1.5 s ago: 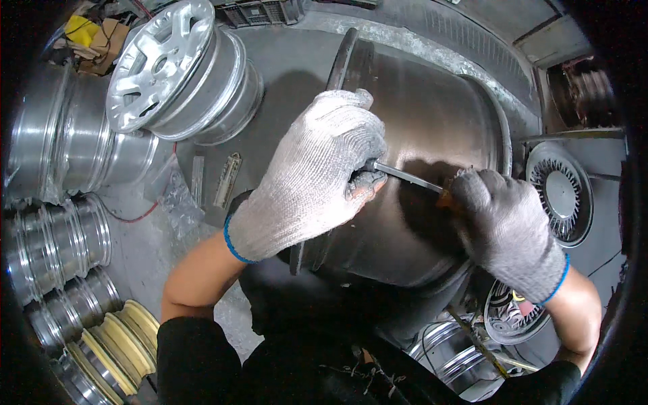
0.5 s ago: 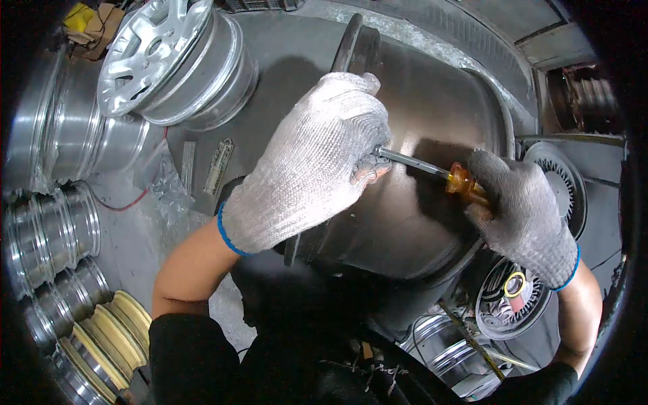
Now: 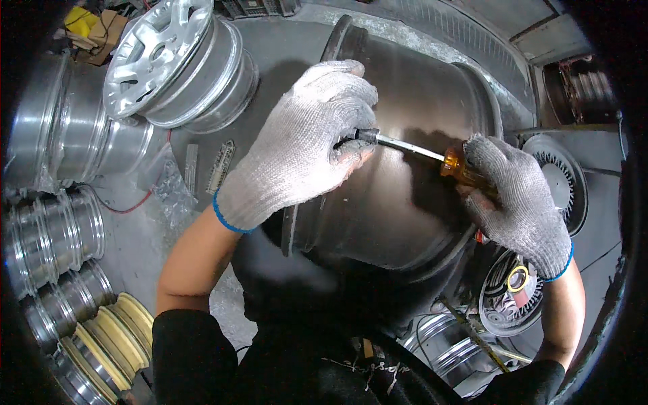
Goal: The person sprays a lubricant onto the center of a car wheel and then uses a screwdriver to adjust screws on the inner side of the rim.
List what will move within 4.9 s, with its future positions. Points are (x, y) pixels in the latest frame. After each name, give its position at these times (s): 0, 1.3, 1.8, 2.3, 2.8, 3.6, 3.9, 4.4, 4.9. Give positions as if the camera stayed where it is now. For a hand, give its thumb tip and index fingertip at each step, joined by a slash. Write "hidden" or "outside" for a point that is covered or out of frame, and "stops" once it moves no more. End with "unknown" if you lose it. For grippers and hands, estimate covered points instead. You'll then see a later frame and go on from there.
dark bronze alloy wheel rim: (391, 148) (384, 148) (382, 148) (382, 148) (383, 150) (379, 149) stops
orange-handled socket screwdriver: (434, 156) (431, 162) (434, 156) (434, 158) (435, 156) (435, 168) (437, 166) stops
left hand: (360, 146)/(365, 123) (359, 145)/(363, 126) (363, 143)/(366, 124) (362, 144)/(364, 127) (364, 144)/(365, 124) (366, 146)/(363, 126) (368, 150)/(366, 129) stops
right hand: (471, 191)/(468, 151) (454, 194)/(461, 163) (456, 188)/(469, 160) (454, 184)/(468, 166) (459, 184)/(464, 171) (453, 203)/(457, 164) (468, 200)/(458, 169) (464, 201)/(466, 166) (470, 202)/(468, 161)

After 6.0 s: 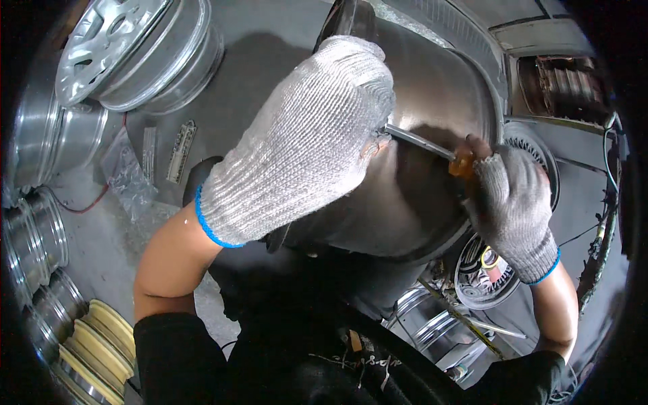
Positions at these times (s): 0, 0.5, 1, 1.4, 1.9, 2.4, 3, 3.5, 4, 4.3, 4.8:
orange-handled socket screwdriver: (444, 153) (440, 151) (440, 154) (442, 170) (433, 162) (439, 152) (433, 146) (435, 147) (434, 145) (434, 143) (435, 151)
left hand: (375, 139)/(380, 104) (370, 137)/(376, 104) (371, 138)/(374, 111) (373, 147)/(378, 111) (370, 143)/(374, 109) (373, 135)/(376, 108) (302, 79)/(308, 54) (321, 106)/(339, 89) (321, 104)/(333, 86) (323, 104)/(335, 90) (327, 101)/(341, 89)
right hand: (471, 182)/(478, 140) (471, 190)/(460, 152) (466, 192)/(462, 149) (471, 210)/(473, 174) (462, 204)/(464, 168) (473, 190)/(472, 152) (462, 189)/(460, 161) (466, 189)/(461, 160) (458, 182)/(462, 145) (457, 174)/(465, 142) (463, 202)/(450, 165)

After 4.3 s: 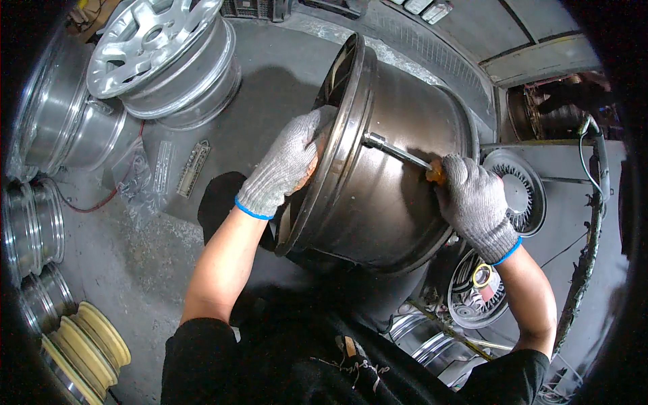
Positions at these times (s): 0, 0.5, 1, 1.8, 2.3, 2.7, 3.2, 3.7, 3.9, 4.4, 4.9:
orange-handled socket screwdriver: (421, 164) (421, 167) (421, 163) (422, 159) (427, 159) (428, 159) (425, 156) stops
left hand: (334, 130)/(343, 120) (338, 127)/(348, 119) (337, 126)/(346, 118) (337, 122)/(347, 114) (335, 120)/(345, 107) (336, 120)/(347, 111) (327, 123)/(328, 111) (328, 118)/(334, 110) (321, 118)/(330, 111) (341, 122)/(348, 107) (335, 125)/(341, 105)
right hand: (441, 189)/(447, 161) (445, 205)/(434, 179) (444, 193)/(441, 158) (442, 188)/(445, 155) (448, 189)/(450, 159) (451, 190)/(452, 157) (444, 188)/(445, 151) (441, 186)/(442, 151) (441, 187)/(443, 151) (442, 179)/(451, 151) (440, 178)/(449, 151)

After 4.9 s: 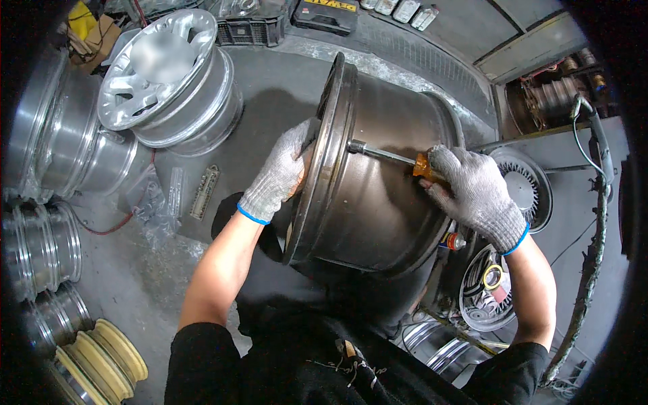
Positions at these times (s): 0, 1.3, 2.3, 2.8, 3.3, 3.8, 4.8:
left hand: (325, 145)/(331, 125) (356, 160)/(361, 135) (357, 161)/(360, 139) (358, 162)/(358, 141) (359, 163)/(359, 141) (355, 164)/(357, 143) (356, 164)/(355, 146)
right hand: (428, 184)/(435, 156) (426, 183)/(434, 159) (434, 189)/(437, 161) (437, 194)/(426, 166) (445, 192)/(442, 165) (439, 197)/(437, 173) (436, 194)/(440, 165)

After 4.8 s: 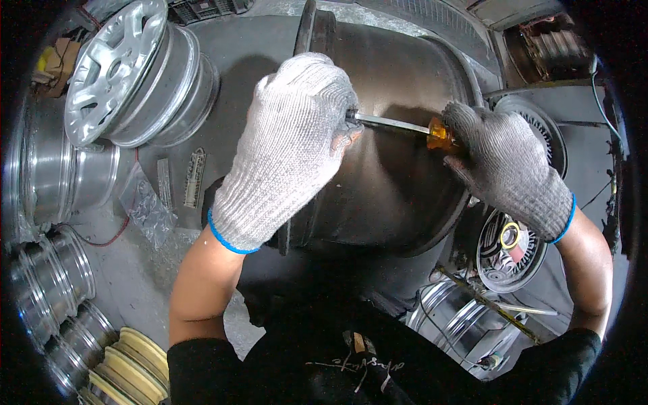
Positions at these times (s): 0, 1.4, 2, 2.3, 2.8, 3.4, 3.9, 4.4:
dark bronze alloy wheel rim: (378, 132) (371, 136) (377, 133) (380, 137) (423, 155) (431, 184) (437, 192) (433, 183)
orange-handled socket screwdriver: (422, 130) (417, 131) (473, 116) (497, 102) (534, 178) hidden hidden hidden
left hand: (348, 127)/(343, 104) (346, 128)/(344, 106) (336, 119)/(318, 62) (336, 134)/(319, 103) (471, 190)/(471, 151) (475, 214)/(488, 196) (469, 201)/(482, 186) (476, 179)/(485, 162)
right hand: (452, 156)/(456, 119) (449, 169)/(444, 132) (490, 165)/(496, 122) (477, 126)/(498, 121) (515, 181)/(516, 180) (510, 209)/(511, 212) (503, 218)/(506, 222) (511, 201)/(516, 206)

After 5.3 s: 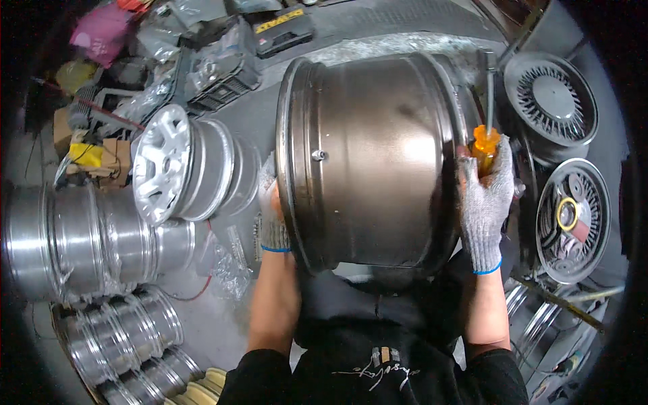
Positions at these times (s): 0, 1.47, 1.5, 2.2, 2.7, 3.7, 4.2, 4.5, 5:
dark bronze alloy wheel rim: (373, 162) (373, 179) (369, 179) (371, 175) (356, 170) stops
orange-handled socket screwdriver: (489, 119) (443, 133) (434, 137) (370, 205) (355, 204) (351, 209) (356, 216) (357, 217) (359, 222)
left hand: (290, 173)/(294, 160) (282, 143)/(277, 134) (281, 143)/(276, 135) (286, 190)/(272, 162) (386, 259)/(387, 209) (383, 257)/(382, 212) (376, 257)/(379, 223) (379, 257)/(379, 228) (374, 251)/(369, 235)
right hand: (465, 151)/(491, 134) (462, 188)/(471, 158) (457, 192)/(464, 164) (402, 239)/(390, 217) (395, 242)/(396, 239) (375, 276)/(382, 244) (369, 309)/(385, 247) (366, 301)/(384, 255) (364, 310)/(376, 263)

